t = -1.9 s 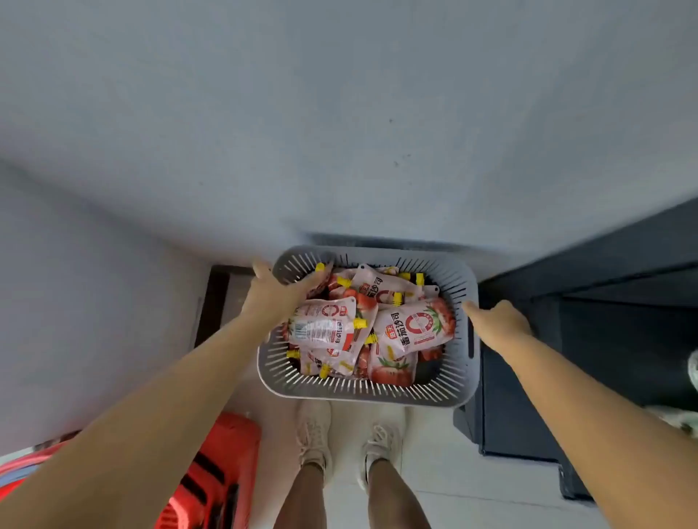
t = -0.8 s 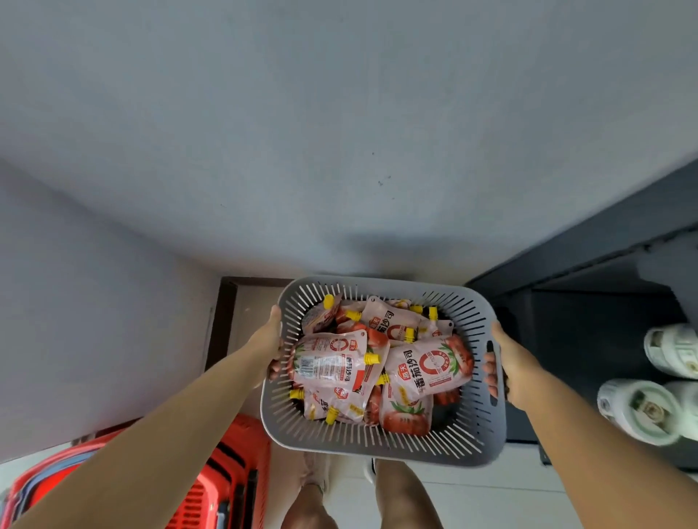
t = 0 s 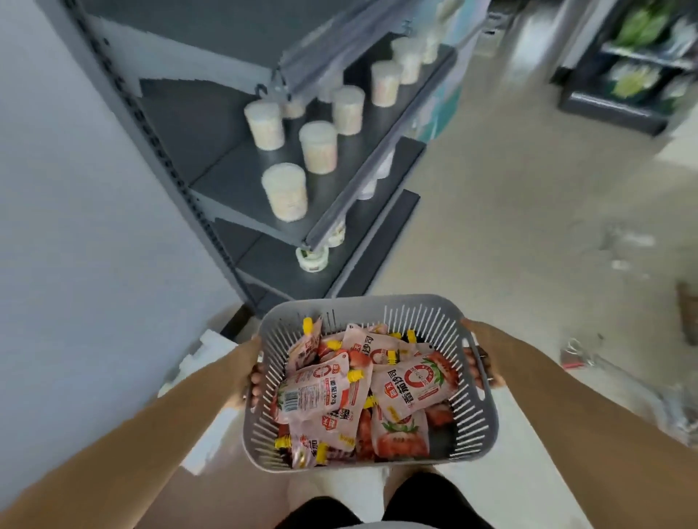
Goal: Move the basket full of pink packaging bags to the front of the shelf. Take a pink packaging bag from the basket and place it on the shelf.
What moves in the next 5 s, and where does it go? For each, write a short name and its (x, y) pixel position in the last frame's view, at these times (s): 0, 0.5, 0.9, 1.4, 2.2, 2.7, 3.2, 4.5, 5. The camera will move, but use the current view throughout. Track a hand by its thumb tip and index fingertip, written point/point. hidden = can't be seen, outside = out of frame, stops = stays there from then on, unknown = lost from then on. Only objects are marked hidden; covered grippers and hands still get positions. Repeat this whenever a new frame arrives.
gray slotted plastic basket: (369, 384) (544, 296) (593, 206) (636, 119) outside outside outside outside outside
left hand: (262, 329)/(255, 365) (459, 220)/(457, 245) (527, 140)/(516, 161) (586, 67)/(583, 80) outside/(679, 1) outside outside outside outside
right hand: (459, 320)/(463, 353) (644, 293)/(652, 318) (685, 211)/(685, 222) outside outside outside outside outside outside

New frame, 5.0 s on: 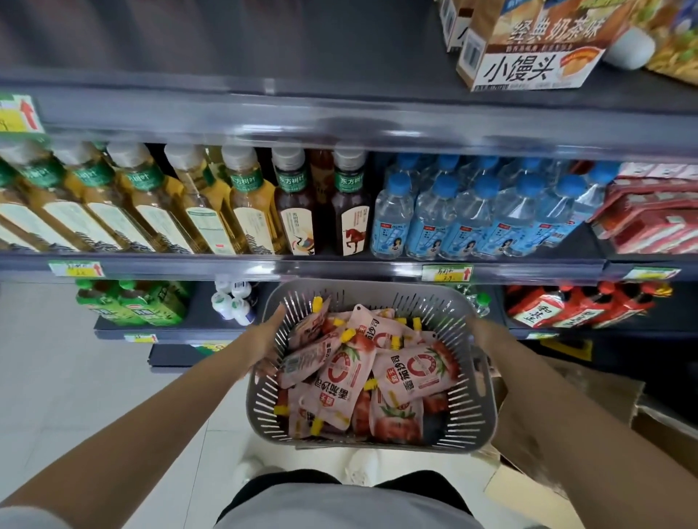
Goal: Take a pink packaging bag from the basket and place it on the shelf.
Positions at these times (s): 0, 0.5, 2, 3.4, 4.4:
pink ketchup pouch with yellow cap: (341, 377) (341, 377) (345, 334) (346, 343) (342, 331)
pink ketchup pouch with yellow cap: (416, 370) (404, 373) (424, 365) (418, 370) (370, 368)
left hand: (283, 303)/(278, 338) (323, 344)/(295, 310) (332, 347)/(383, 336) (393, 339)/(356, 302) (359, 368)/(340, 322)
right hand: (463, 314)/(465, 343) (422, 380)/(404, 340) (400, 363)/(426, 370) (390, 380)/(437, 365) (333, 371)/(376, 346)

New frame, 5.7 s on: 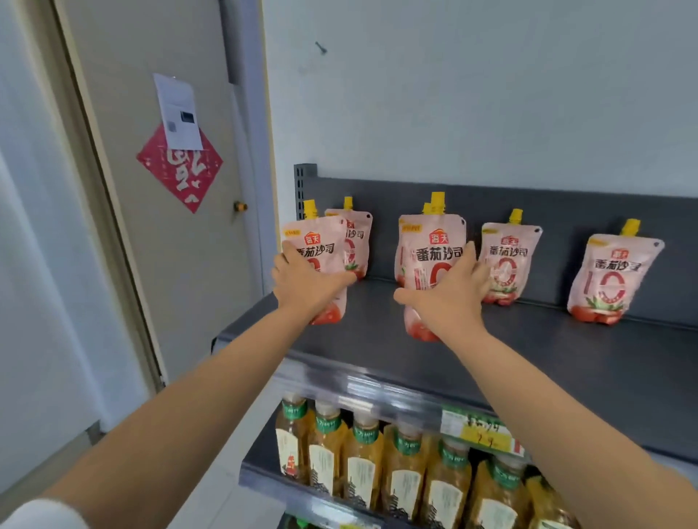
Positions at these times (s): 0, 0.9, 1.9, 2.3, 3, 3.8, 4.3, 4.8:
pink ketchup pouch with yellow cap: (316, 267) (314, 241) (276, 226) stops
pink ketchup pouch with yellow cap: (432, 275) (404, 286) (358, 266) (346, 244) stops
left hand: (353, 271)/(290, 239) (366, 255)/(326, 234) (311, 223)/(311, 217) (338, 264)/(333, 216) outside outside outside outside
right hand: (394, 290)/(469, 239) (338, 283)/(411, 251) (303, 272)/(375, 236) (379, 307)/(443, 252) outside outside outside outside

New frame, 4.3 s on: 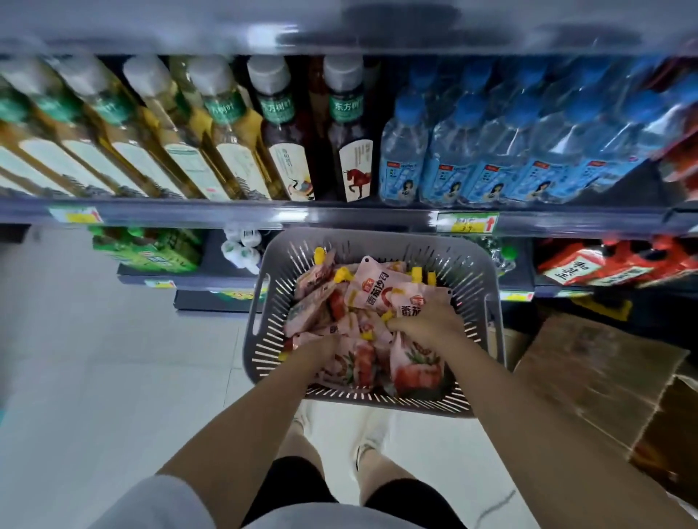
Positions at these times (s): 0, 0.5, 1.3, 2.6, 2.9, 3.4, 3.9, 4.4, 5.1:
pink ketchup pouch with yellow cap: (340, 351) (357, 344) (379, 339) outside outside outside outside outside outside
pink ketchup pouch with yellow cap: (417, 344) (434, 340) (434, 352) outside outside outside outside outside outside
left hand: (347, 333)/(335, 351) (363, 313)/(331, 329) (407, 350)/(365, 298) outside outside outside outside outside outside
right hand: (380, 322)/(424, 296) (411, 326)/(455, 298) (405, 338)/(450, 312) outside outside outside outside outside outside

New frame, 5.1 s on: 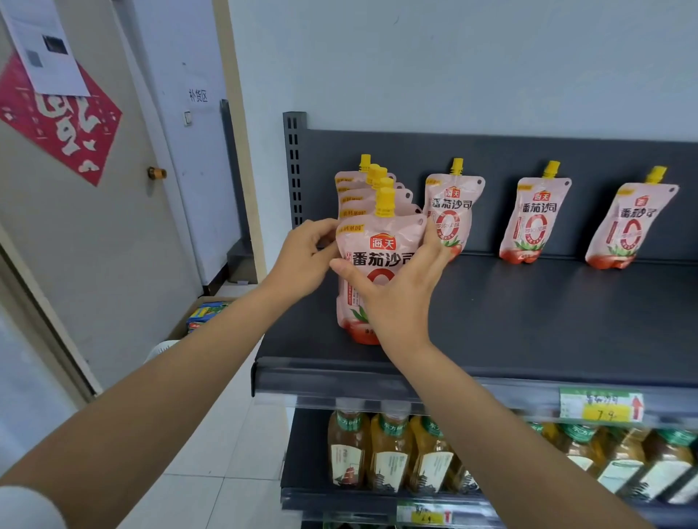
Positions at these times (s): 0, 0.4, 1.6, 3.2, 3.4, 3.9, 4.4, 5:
left hand: (351, 236)/(360, 230) (362, 224)/(344, 181) outside outside outside unknown
right hand: (334, 258)/(423, 218) (386, 262)/(477, 219) outside outside outside outside outside outside

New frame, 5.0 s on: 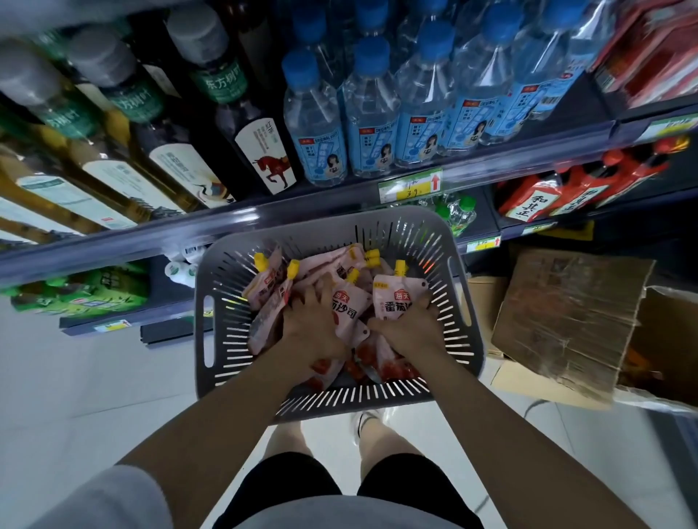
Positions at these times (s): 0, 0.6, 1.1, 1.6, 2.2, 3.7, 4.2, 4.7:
pink ketchup pouch with yellow cap: (336, 325) (234, 316) hidden hidden outside hidden hidden hidden
pink ketchup pouch with yellow cap: (397, 322) (340, 307) hidden hidden hidden hidden hidden hidden
left hand: (353, 353)/(324, 273) (264, 366)/(237, 273) unknown
right hand: (366, 322)/(428, 287) (307, 286)/(404, 235) unknown

